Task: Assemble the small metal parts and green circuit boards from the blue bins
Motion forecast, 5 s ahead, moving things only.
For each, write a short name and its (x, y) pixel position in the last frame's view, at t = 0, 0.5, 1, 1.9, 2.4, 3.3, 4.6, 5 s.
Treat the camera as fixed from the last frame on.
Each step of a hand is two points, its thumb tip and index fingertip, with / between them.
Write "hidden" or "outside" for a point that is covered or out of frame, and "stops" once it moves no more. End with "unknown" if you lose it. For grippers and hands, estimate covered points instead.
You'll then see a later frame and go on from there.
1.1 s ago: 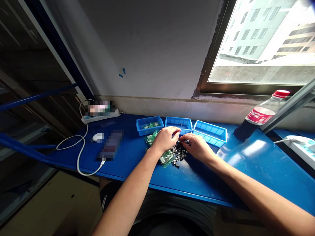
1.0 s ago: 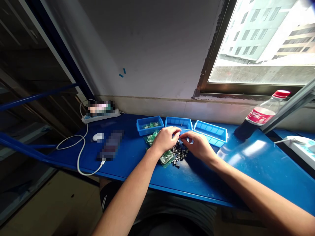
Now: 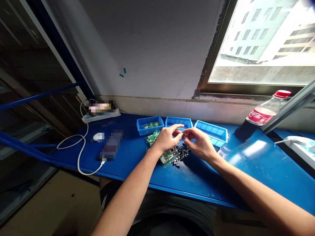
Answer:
left hand: (182, 135)/(186, 127) (182, 135)/(185, 132) (180, 135)/(186, 133) (181, 136)/(185, 134) (180, 135)/(185, 134) (180, 135)/(186, 134) (181, 136)/(185, 128) (182, 133)/(183, 126)

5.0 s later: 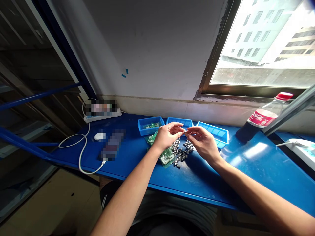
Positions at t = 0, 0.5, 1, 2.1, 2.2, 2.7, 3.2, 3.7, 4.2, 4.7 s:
left hand: (184, 134)/(185, 126) (184, 134)/(185, 127) (182, 133)/(184, 124) (184, 130)/(178, 121) (183, 129)/(178, 120) (182, 130)/(183, 127) (177, 128)/(181, 126) (180, 130)/(184, 130) (181, 132)/(185, 131) (184, 136)/(187, 133)
right hand: (187, 134)/(188, 131) (187, 134)/(190, 128) (186, 135)/(188, 129) (187, 134)/(188, 128) (187, 134)/(188, 128) (186, 135)/(184, 130) (179, 146)/(175, 146) (180, 146)/(174, 147) (184, 140)/(181, 137) (186, 135)/(187, 132)

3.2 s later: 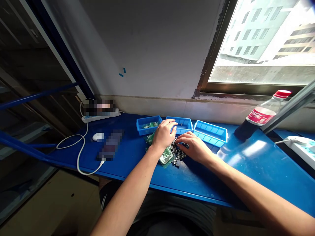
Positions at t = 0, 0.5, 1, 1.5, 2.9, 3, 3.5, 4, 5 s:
left hand: (175, 127)/(179, 125) (178, 130)/(182, 129) (180, 131)/(184, 130) (182, 135)/(186, 132) (183, 136)/(187, 133) (181, 136)/(187, 133) (181, 135)/(186, 132) (184, 135)/(186, 135) (184, 132)/(184, 134)
right hand: (177, 146)/(174, 145) (178, 145)/(173, 146) (183, 139)/(180, 136) (184, 134)/(185, 132) (184, 136)/(183, 134) (184, 135)/(184, 134) (183, 136)/(184, 135) (184, 136)/(184, 134) (185, 134)/(184, 132)

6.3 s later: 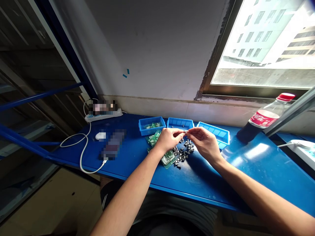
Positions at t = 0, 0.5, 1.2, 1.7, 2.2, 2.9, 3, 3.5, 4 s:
small green circuit board: (185, 132) (176, 128) (177, 132) (178, 132) (179, 132) (180, 132) (181, 132) (185, 135) (186, 134)
left hand: (185, 135)/(187, 133) (178, 129)/(179, 127) (180, 130)/(180, 132) (181, 132)/(181, 134) (181, 132)/(181, 134) (182, 132)/(183, 134) (183, 133)/(185, 135) (185, 138)/(188, 136) (186, 137)/(188, 135)
right hand: (187, 135)/(189, 132) (185, 137)/(184, 134) (180, 149)/(178, 149) (181, 148)/(180, 147) (182, 147)/(180, 148) (185, 140)/(185, 139) (186, 137)/(187, 136) (187, 136)/(186, 135) (187, 135)/(187, 134)

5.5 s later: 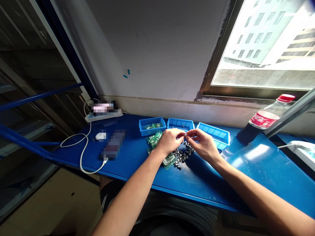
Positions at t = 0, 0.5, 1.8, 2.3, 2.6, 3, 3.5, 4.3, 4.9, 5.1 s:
left hand: (183, 137)/(188, 135) (187, 136)/(188, 138) (186, 137)/(188, 136) (184, 137)/(188, 131) (185, 134)/(185, 129) (183, 133)/(183, 130) (186, 141)/(184, 135) (178, 141)/(182, 140) (182, 136)/(186, 130) (182, 137)/(188, 130)

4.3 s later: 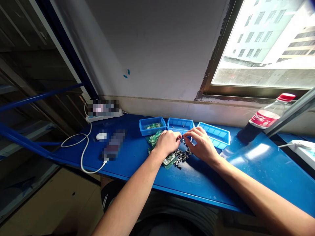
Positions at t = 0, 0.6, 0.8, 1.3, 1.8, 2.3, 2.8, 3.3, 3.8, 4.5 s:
left hand: (179, 141)/(182, 139) (182, 135)/(186, 130) (182, 137)/(188, 130) (183, 137)/(189, 129) (187, 136)/(187, 139) (182, 137)/(187, 135) (186, 136)/(186, 137) (186, 136)/(188, 137) (183, 138)/(187, 135) (187, 136)/(188, 138)

